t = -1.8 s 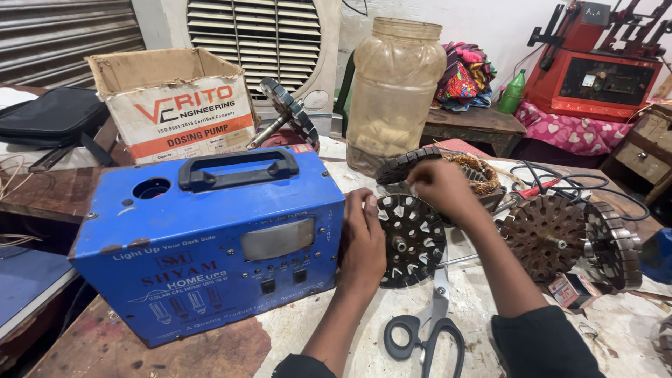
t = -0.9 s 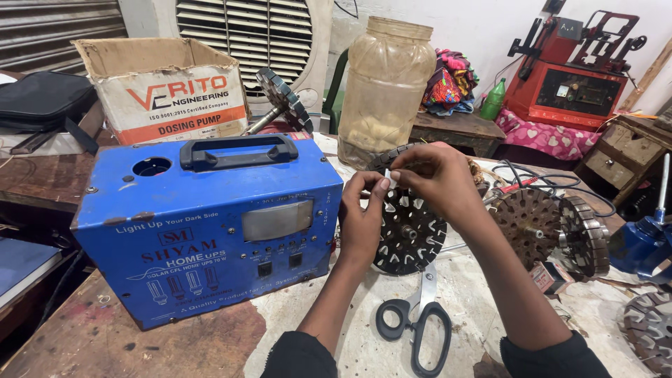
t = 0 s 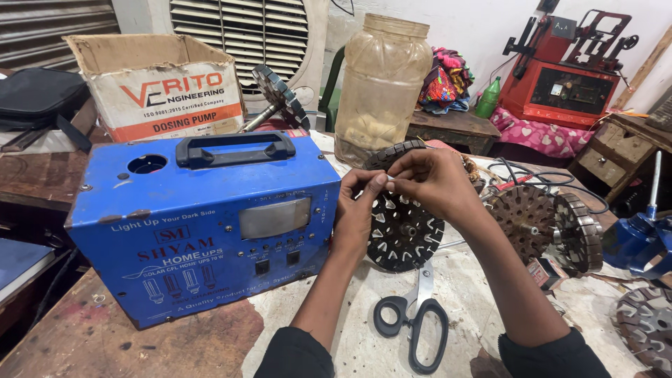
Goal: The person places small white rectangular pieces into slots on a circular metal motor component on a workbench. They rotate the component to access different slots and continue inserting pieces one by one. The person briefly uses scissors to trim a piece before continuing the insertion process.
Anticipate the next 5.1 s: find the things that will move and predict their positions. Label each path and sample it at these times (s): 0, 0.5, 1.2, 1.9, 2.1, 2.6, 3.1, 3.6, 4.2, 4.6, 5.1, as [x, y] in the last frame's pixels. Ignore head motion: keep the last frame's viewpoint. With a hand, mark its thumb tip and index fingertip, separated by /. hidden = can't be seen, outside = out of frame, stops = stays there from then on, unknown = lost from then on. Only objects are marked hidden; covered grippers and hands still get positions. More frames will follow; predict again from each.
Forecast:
small white insulation piece: [387, 180] [382, 177] [400, 185] hidden hidden hidden hidden hidden hidden hidden hidden
left hand: [385, 177]/[383, 177] [377, 168]/[374, 168] [390, 181]/[391, 178] [385, 183]/[393, 193] [386, 182]/[393, 193] [385, 182]/[391, 196] [381, 183]/[387, 196] [384, 183]/[388, 196] [380, 185]/[386, 195] [382, 185]/[388, 195] [395, 194]/[385, 194]
right hand: [390, 184]/[393, 177] [383, 188]/[380, 165] [410, 187]/[412, 181] [400, 192]/[408, 187] [400, 192]/[408, 185] [399, 191]/[400, 177] [399, 199]/[392, 166] [399, 194]/[408, 157] [397, 194]/[396, 159] [398, 187]/[412, 148] [390, 213]/[408, 149]

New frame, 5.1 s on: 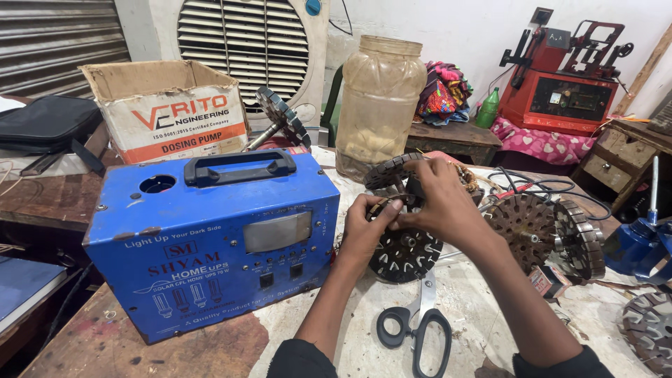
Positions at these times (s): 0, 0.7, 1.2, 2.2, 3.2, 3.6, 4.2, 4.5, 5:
round slotted metal motor stator with white inserts: [404, 240] [402, 242] [402, 241] [399, 240] stops
left hand: [397, 205]/[387, 206] [392, 200]/[384, 202] [394, 202]/[391, 202] [364, 190]/[381, 201] [372, 195]/[374, 207] [348, 204]/[359, 210] [349, 202]/[362, 205] [343, 198]/[360, 207] [329, 204]/[362, 205]
right hand: [393, 224]/[408, 161] [387, 246]/[390, 196] [386, 246]/[390, 197] [383, 247]/[385, 198] [425, 168]/[413, 163] [423, 198]/[412, 203] [402, 244]/[397, 224] [402, 245]/[401, 219] [426, 165]/[396, 183]

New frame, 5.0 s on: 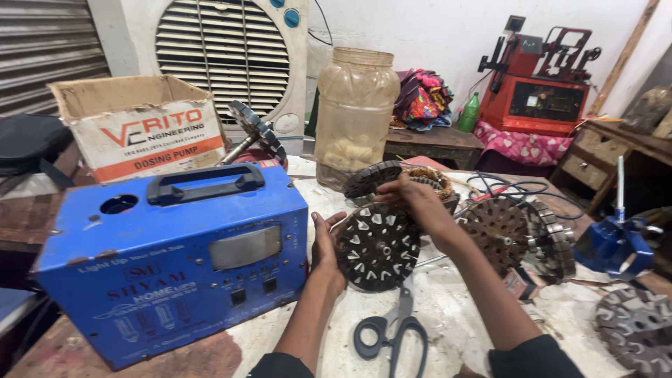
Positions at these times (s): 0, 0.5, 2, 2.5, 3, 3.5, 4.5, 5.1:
round slotted metal motor stator with white inserts: [378, 248] [385, 247] [386, 249] [385, 250] [385, 250] [387, 250] [388, 248] [402, 245]
left hand: [312, 214]/[346, 214] [338, 213]/[342, 208] [344, 209]/[328, 204] [340, 201]/[318, 181] [344, 203]/[321, 185] [347, 206]/[320, 194] [335, 210]/[334, 203] [333, 219]/[335, 209]
right hand: [404, 171]/[377, 190] [384, 192]/[398, 208] [389, 193]/[408, 209] [385, 195]/[403, 209] [386, 195]/[403, 210] [388, 195]/[403, 207] [391, 191]/[405, 204] [422, 191]/[427, 208]

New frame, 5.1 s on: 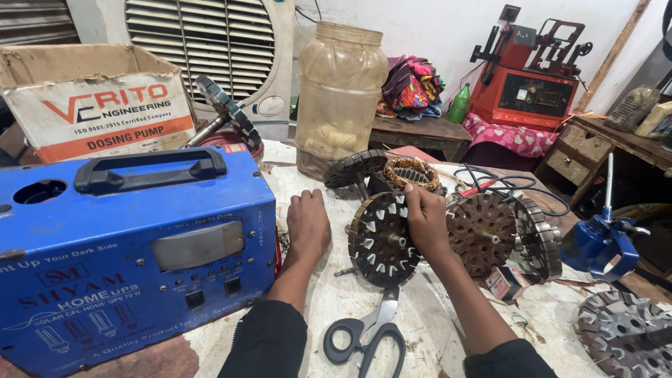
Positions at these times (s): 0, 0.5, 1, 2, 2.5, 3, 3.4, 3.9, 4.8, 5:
round slotted metal motor stator with white inserts: [384, 239] [383, 239] [383, 240] [393, 239] [400, 240] [402, 236] [380, 225] stops
small white insulation piece: hidden hidden hidden hidden hidden hidden [383, 166] [386, 178] [401, 177] [407, 177]
small white insulation piece: hidden hidden hidden hidden hidden hidden [387, 145] [391, 158] [363, 181] [366, 183]
left hand: [315, 210]/[317, 199] [315, 210]/[314, 197] [321, 210]/[321, 204] [327, 219]/[306, 199] [323, 215]/[323, 211] [345, 178]/[342, 173] [382, 151]/[381, 144] [391, 161]/[392, 156] [365, 169]/[367, 161] [365, 174]/[365, 167]
right hand: [407, 183]/[411, 202] [408, 181]/[408, 198] [405, 184]/[405, 196] [392, 169]/[394, 169] [393, 172]/[389, 194] [403, 226]/[393, 196] [374, 208]/[386, 175] [395, 165]/[394, 153] [406, 172]/[406, 171] [410, 175]/[411, 171]

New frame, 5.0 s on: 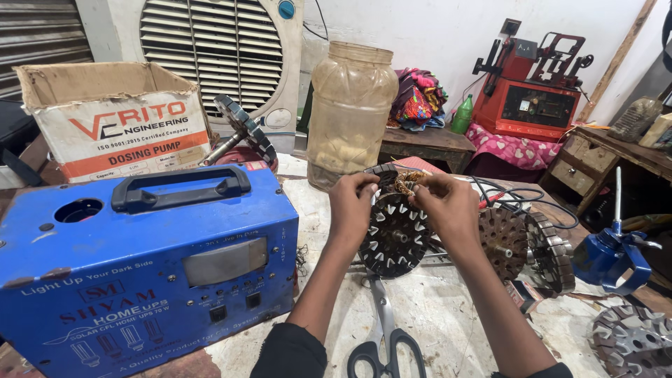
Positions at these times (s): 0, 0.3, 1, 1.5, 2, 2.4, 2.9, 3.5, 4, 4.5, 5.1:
small white insulation piece: [416, 189] [405, 191] [401, 193] [401, 199] [398, 196] [394, 196] [393, 201] hidden hidden hidden hidden
small white insulation piece: [375, 195] [376, 193] [379, 199] [379, 200] [381, 200] [380, 200] [380, 204] stops
left hand: [374, 186]/[374, 179] [374, 185]/[376, 184] [378, 188]/[379, 197] [378, 186]/[379, 198] [378, 188]/[381, 194] [376, 186]/[381, 193] [375, 187]/[384, 193] [379, 190]/[387, 194] [374, 189]/[384, 194] [380, 192]/[389, 199] [379, 193]/[393, 199]
right hand: [419, 187]/[419, 183] [411, 191]/[409, 183] [412, 190]/[411, 181] [411, 194]/[404, 189] [405, 195]/[401, 189] [398, 198]/[404, 189] [401, 196]/[402, 196] [403, 196]/[405, 195] [394, 201]/[414, 184] [404, 204]/[394, 191] [406, 199]/[393, 193]

